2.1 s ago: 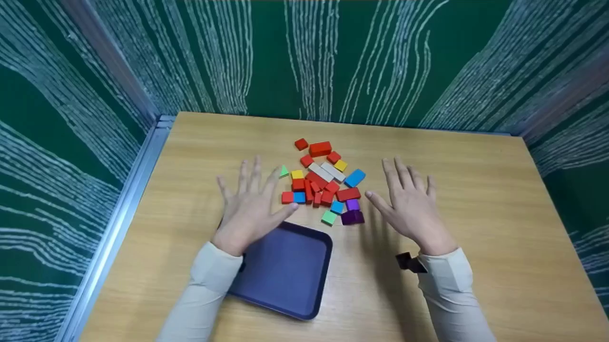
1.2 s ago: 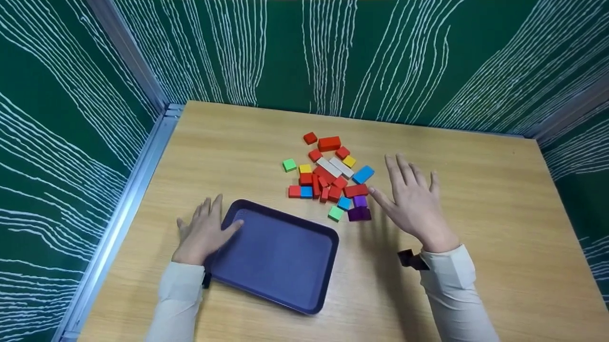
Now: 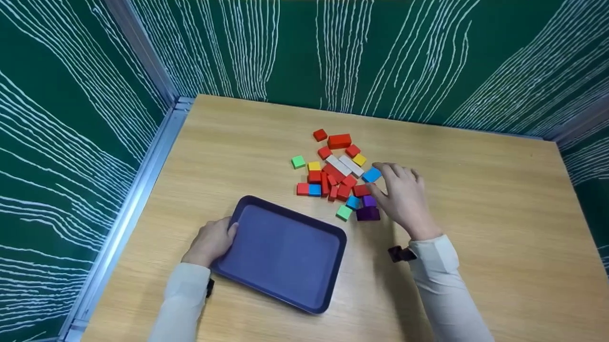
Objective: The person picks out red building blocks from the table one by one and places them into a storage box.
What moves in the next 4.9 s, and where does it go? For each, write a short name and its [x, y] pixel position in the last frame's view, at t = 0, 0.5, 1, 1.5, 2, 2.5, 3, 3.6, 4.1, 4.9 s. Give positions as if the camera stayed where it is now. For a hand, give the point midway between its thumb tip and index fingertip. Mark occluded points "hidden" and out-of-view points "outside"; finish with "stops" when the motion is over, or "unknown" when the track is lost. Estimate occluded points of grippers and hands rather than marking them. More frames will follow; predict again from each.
red cube block: [344, 193] [344, 193] [343, 191] [327, 184] [285, 193] [251, 212] [249, 218] stops
right hand: [381, 175] [357, 187] [356, 190] [341, 185] [297, 192] [266, 209] [266, 219] [283, 197] [324, 176] [328, 174]

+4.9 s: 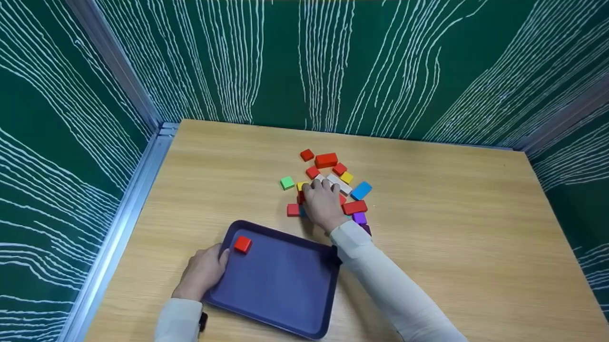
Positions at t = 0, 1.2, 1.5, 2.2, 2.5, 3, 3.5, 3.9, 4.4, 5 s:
red cube block: [302, 197] [266, 228] [262, 243] [264, 251] stops
flat red rectangular block: [355, 207] [355, 207] [355, 207] [355, 207] [355, 207] [355, 207] [355, 207] [348, 208] [351, 206] [323, 216]
right hand: [317, 194] [280, 226] [275, 240] [279, 247] [279, 245] [315, 215] [364, 197] [368, 200] [364, 207] [334, 215]

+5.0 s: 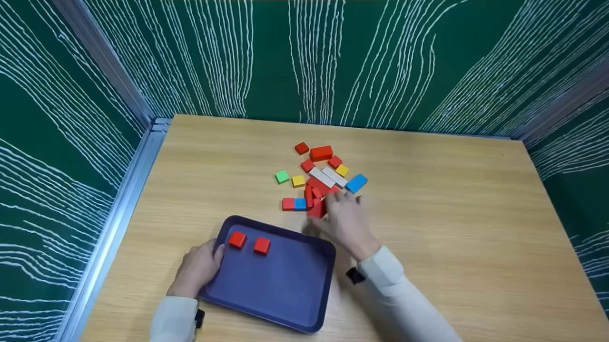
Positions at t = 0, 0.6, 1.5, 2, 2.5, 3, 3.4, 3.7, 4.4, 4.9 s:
flat red rectangular block: [318, 209] [280, 256] stops
small red square block: [316, 205] [316, 205] [316, 205] [316, 205] [316, 205] [317, 205] [318, 204] [318, 218] [324, 251] [322, 258]
right hand: [329, 208] [290, 250] [291, 256] [300, 232] [330, 201] [329, 203] [330, 205] [331, 217] [336, 249] [335, 256]

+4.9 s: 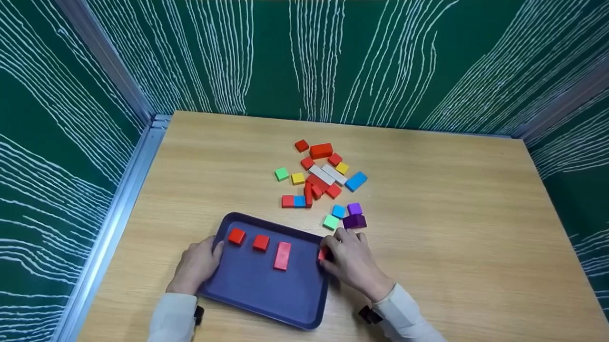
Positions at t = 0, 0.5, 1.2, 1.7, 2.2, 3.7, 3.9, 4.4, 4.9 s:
small red square block: [317, 191] [317, 191] [317, 191] [316, 191] [317, 195] [302, 251] stops
right hand: [334, 253] [333, 249] [335, 196] [326, 188] [330, 195] [312, 250] [312, 249] [316, 235] [326, 198]

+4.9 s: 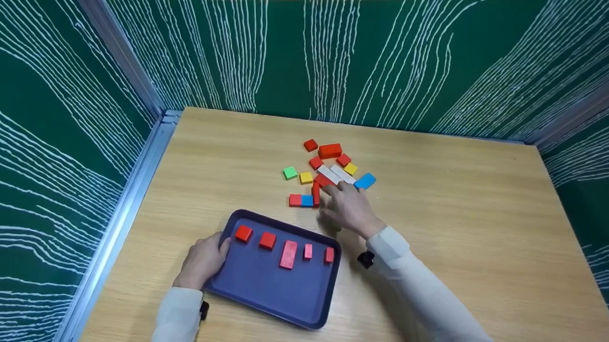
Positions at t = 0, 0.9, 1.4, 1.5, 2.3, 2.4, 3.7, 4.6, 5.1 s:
long thin red block: [316, 194] [321, 197] [323, 224] [323, 234] [317, 267] stops
small red square block: [341, 192] [341, 192] [341, 192] [341, 192] [341, 192] [341, 192] [341, 191] [334, 199] [313, 237]
right hand: [333, 199] [333, 197] [336, 224] [335, 232] [330, 266] [329, 266] [357, 192] [350, 200] [329, 237]

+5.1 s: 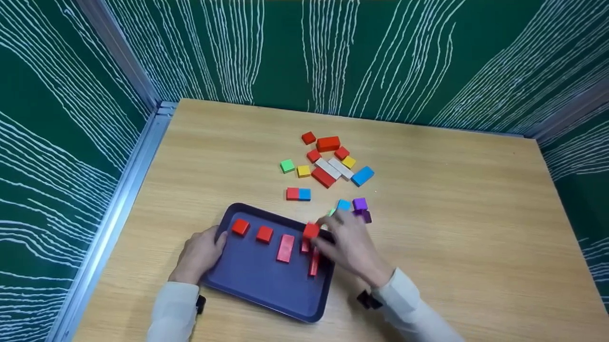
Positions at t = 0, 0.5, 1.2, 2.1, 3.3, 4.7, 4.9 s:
small red square block: [311, 231] [297, 262] [296, 266] [297, 267] [297, 267] [297, 267] hidden
thick red rectangular block: [328, 143] [328, 143] [328, 143] [328, 143] [326, 144] [301, 239] [290, 265]
right hand: [327, 231] [313, 262] [310, 263] [340, 193] [342, 141] [317, 237] [305, 264]

